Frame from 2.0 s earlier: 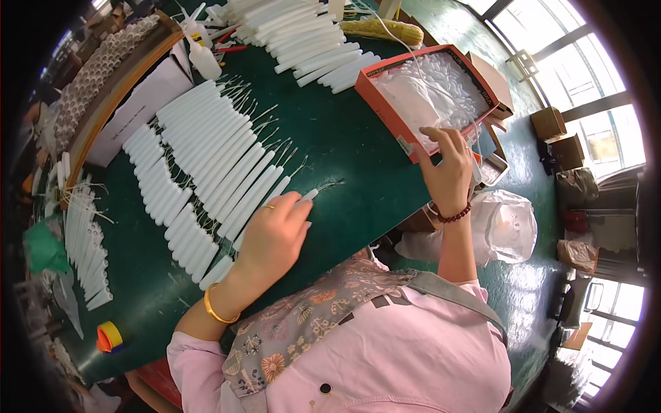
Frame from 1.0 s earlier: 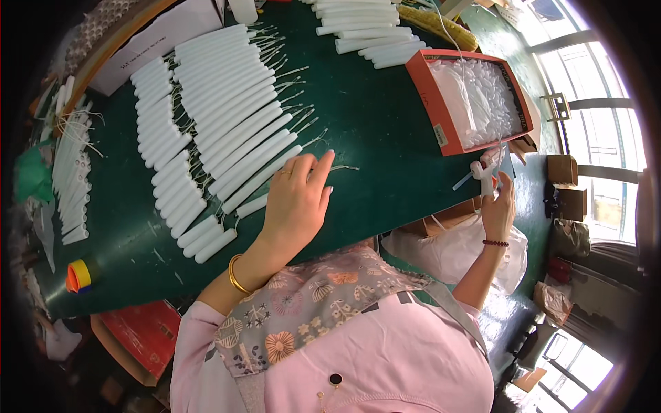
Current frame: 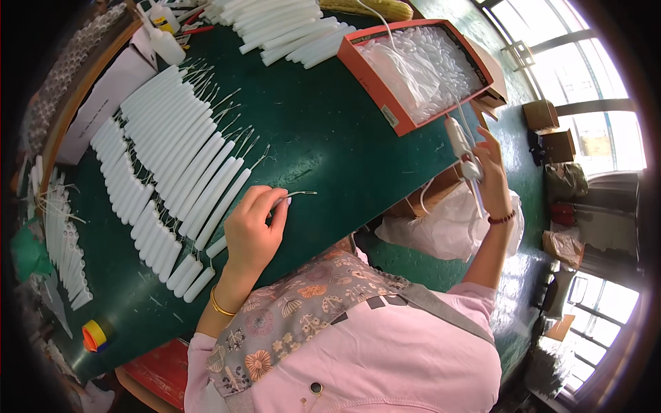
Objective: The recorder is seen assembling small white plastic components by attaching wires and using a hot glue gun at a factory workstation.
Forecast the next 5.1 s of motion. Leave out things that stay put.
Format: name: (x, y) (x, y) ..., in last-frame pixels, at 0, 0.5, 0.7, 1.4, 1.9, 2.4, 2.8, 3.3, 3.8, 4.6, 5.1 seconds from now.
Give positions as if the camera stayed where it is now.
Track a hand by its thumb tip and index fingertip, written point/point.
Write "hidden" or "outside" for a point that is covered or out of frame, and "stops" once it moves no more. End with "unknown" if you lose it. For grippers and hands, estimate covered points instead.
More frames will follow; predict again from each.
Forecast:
white hot glue gun: (463, 153) (340, 147) (336, 144) (336, 144) (336, 144) (336, 144) (336, 144) (342, 149) (341, 158) (337, 197) (335, 196)
white plastic candle with wire: (248, 224) (248, 222) (248, 223) (248, 224) (246, 226) (242, 226) (246, 226) (240, 214) (241, 209) stops
small clear plastic bag: (393, 75) (393, 75) (393, 75) (457, 52) (449, 57) (437, 60) stops
left hand: (285, 201)/(282, 195) (287, 198)/(285, 195) (282, 199)/(280, 195) (287, 198)/(285, 195) (285, 202)/(282, 200) (284, 194)/(281, 194) (291, 200)/(288, 192) (282, 183)/(274, 178) (279, 176)/(275, 174) stops
right hand: (467, 166)/(470, 151) (370, 167)/(353, 141) (382, 106)/(374, 81) (464, 63)/(456, 54) (468, 56)/(459, 45) (317, 196)/(307, 174) (309, 188)/(303, 182) (385, 173)/(371, 138) (364, 170)/(356, 148) (362, 192)/(358, 182) (364, 193)/(356, 181)

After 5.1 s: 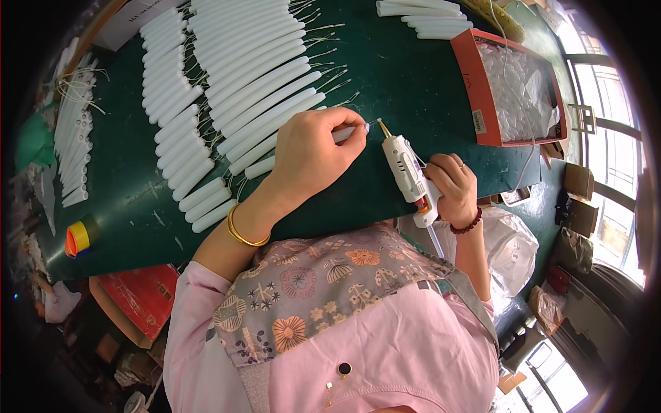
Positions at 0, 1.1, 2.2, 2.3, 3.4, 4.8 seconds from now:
white hot glue gun: (409, 176) (441, 119) (441, 119) (441, 119) (425, 139) (452, 130)
white plastic candle with wire: (305, 148) (307, 160) (306, 163) (308, 162) (306, 173) (306, 173)
white plastic candle with wire: (264, 150) (264, 150) (264, 150) (264, 150) (284, 142) (295, 153)
plastic flame tip: hidden hidden (394, 144) (393, 144) (387, 173) (387, 173)
left hand: (360, 128)/(355, 125) (354, 147)/(353, 141) (357, 152)/(360, 141) (361, 153)/(364, 142) (344, 118)/(340, 111) (343, 133)/(340, 130)
right hand: (426, 182)/(425, 168) (504, 120)/(503, 109) (401, 148)/(392, 132) (400, 150)/(391, 135) (436, 154)/(442, 136) (487, 136)/(485, 118)

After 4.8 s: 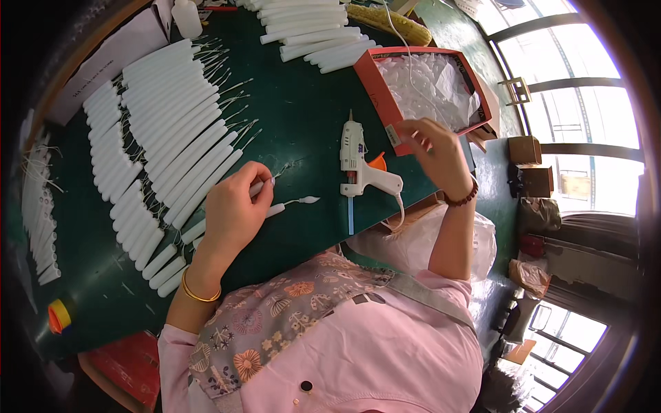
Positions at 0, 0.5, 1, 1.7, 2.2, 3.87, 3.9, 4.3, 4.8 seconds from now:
white hot glue gun: (358, 163) (358, 163) (358, 163) (358, 163) (358, 163) (353, 158) (349, 161) (319, 184) (314, 189)
plastic flame tip: hidden hidden (344, 147) (295, 161) (297, 171) (297, 185) stops
left hand: (268, 181)/(264, 179) (272, 176)/(267, 173) (273, 178)/(270, 173) (271, 180)/(269, 173) (276, 183)/(273, 177) (246, 158)/(239, 149) (247, 158)/(239, 150) (253, 157)/(250, 151) (257, 159)/(253, 156)
right hand: (404, 145)/(399, 129) (418, 99)/(413, 93) (349, 149)/(339, 139) (301, 160)/(288, 153) (302, 165)/(289, 165) (388, 185)/(377, 150) (387, 183)/(374, 149) (349, 183)/(336, 170) (346, 189)/(334, 176)

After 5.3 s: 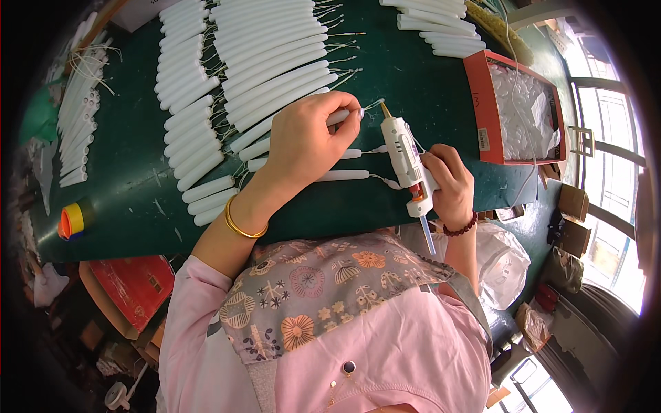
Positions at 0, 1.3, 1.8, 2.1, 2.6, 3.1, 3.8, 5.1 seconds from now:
white hot glue gun: (406, 163) (468, 166) (468, 166) (468, 166) (468, 166) (465, 164) (440, 161) (412, 163)
white plastic candle with wire: (297, 133) (301, 137) (296, 144) (303, 134) (286, 141) (293, 142) stops
white plastic candle with wire: (261, 129) (261, 129) (261, 129) (261, 129) (261, 129) (295, 112) (285, 112) (302, 125)
plastic flame tip: hidden (477, 115) (390, 118) (393, 115) (376, 124) stops
left hand: (356, 114)/(352, 109) (355, 121)/(352, 117) (355, 130)/(351, 125) (364, 120)/(363, 113) (338, 112)/(335, 97) (314, 110)/(305, 116) (326, 106)/(325, 89) (360, 110)/(359, 103)
right hand: (425, 173)/(423, 156) (480, 115)/(474, 107) (398, 110)/(388, 108) (406, 112)/(398, 86) (480, 194)/(488, 181) (475, 177)/(484, 173) (449, 185)/(448, 160) (418, 172)/(421, 156)

